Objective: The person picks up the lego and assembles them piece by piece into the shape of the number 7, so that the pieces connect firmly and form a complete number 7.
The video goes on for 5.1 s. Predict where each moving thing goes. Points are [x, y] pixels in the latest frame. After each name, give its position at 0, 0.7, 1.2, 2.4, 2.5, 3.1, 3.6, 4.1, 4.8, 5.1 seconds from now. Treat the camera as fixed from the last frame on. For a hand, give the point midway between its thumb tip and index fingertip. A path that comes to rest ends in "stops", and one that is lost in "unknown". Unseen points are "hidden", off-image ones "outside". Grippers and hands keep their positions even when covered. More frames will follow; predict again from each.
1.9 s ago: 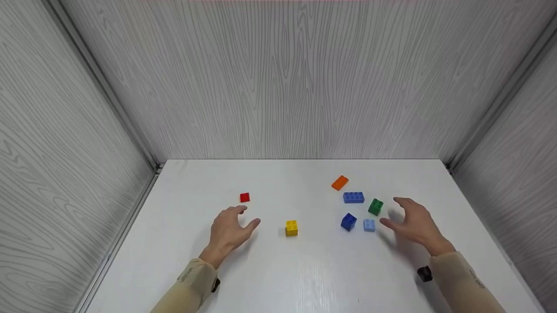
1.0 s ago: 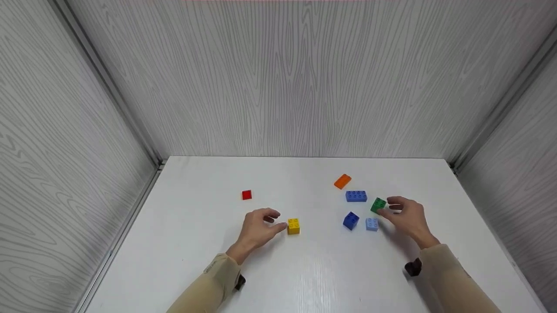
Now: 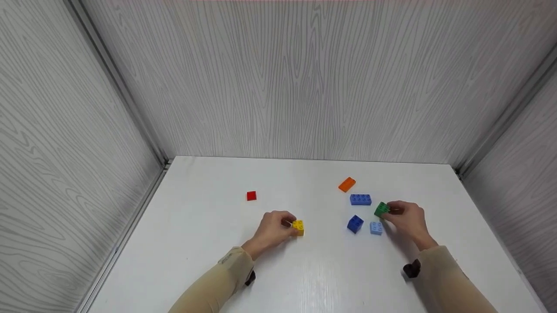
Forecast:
green square lego brick: [381, 210] [379, 208] [374, 203] [348, 202] [345, 203] [331, 205] [317, 210] [305, 216] [300, 220] [300, 221]
right hand: [381, 205] [379, 202] [373, 197] [347, 197] [344, 198] [330, 200] [315, 205] [301, 210] [297, 214] [297, 215]

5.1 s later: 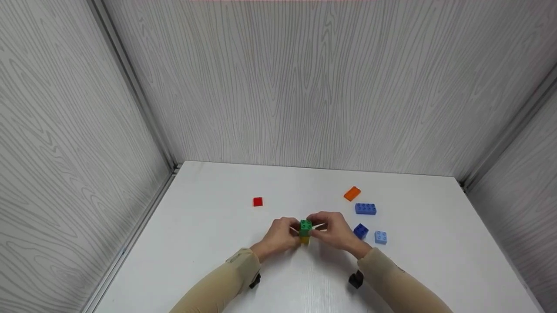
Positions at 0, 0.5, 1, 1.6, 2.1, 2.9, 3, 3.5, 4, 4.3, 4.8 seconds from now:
right hand: [303, 222] [301, 223] [302, 224] [307, 222] [323, 217] [351, 215] [355, 218] [357, 225] stops

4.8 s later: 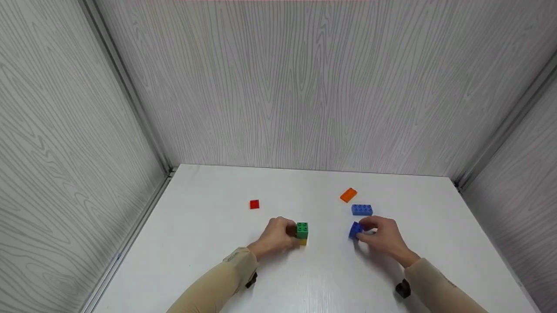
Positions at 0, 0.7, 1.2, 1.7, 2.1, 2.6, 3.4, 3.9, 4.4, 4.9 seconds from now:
dark blue square lego brick: [356, 230] [348, 227] [334, 225] [317, 221] [308, 222] [303, 222] stops
right hand: [353, 225] [345, 221] [331, 218] [313, 214] [304, 216] [298, 216] [298, 218] [298, 218] [299, 216] [317, 209]

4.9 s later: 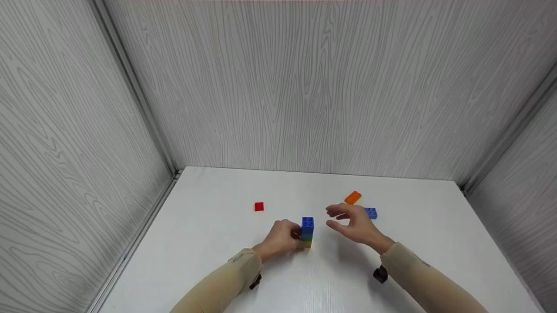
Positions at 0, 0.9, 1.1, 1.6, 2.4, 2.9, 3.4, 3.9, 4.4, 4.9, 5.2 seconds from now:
flat orange lego plate: [352, 197] [352, 197] [352, 197] [352, 197] [348, 197] [347, 197] [345, 188] [337, 189] [325, 197] [313, 207] [305, 213]
left hand: [301, 236] [301, 236] [300, 236] [304, 230] [302, 228] [302, 229] [302, 228] [303, 228] stops
right hand: [321, 212] [355, 193] [355, 191] [352, 191] [349, 195] [348, 193] [347, 186] [339, 188] [327, 195] [314, 205] [307, 211]

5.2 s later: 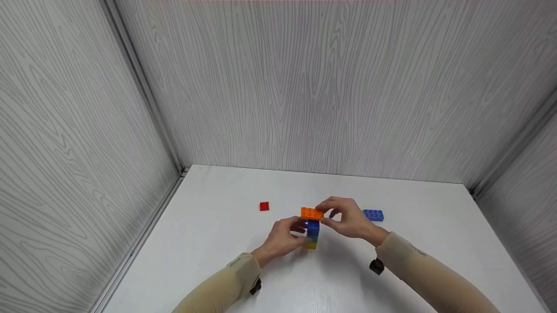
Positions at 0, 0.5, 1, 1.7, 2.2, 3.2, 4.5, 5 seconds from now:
left hand: [307, 225] [303, 212] [304, 215] [304, 216] [299, 216] [276, 210] [265, 202] [265, 203]

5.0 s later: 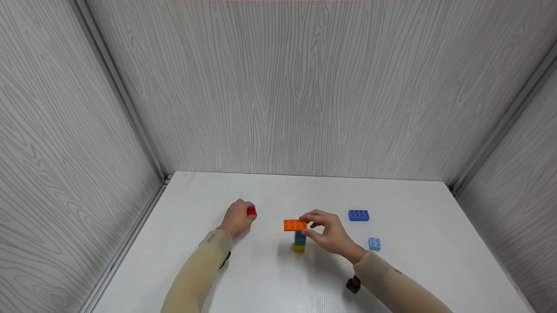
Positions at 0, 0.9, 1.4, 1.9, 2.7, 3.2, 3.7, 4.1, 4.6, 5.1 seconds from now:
small red lego plate: [252, 210] [253, 211] [257, 213] [262, 213] [273, 222] [277, 224] stops
left hand: [251, 208] [254, 208] [257, 210] [263, 210] [276, 218] [281, 220] stops
right hand: [295, 221] [295, 221] [295, 221] [294, 222] [294, 221] [294, 221] [294, 221] [295, 221] [313, 214] [342, 212]

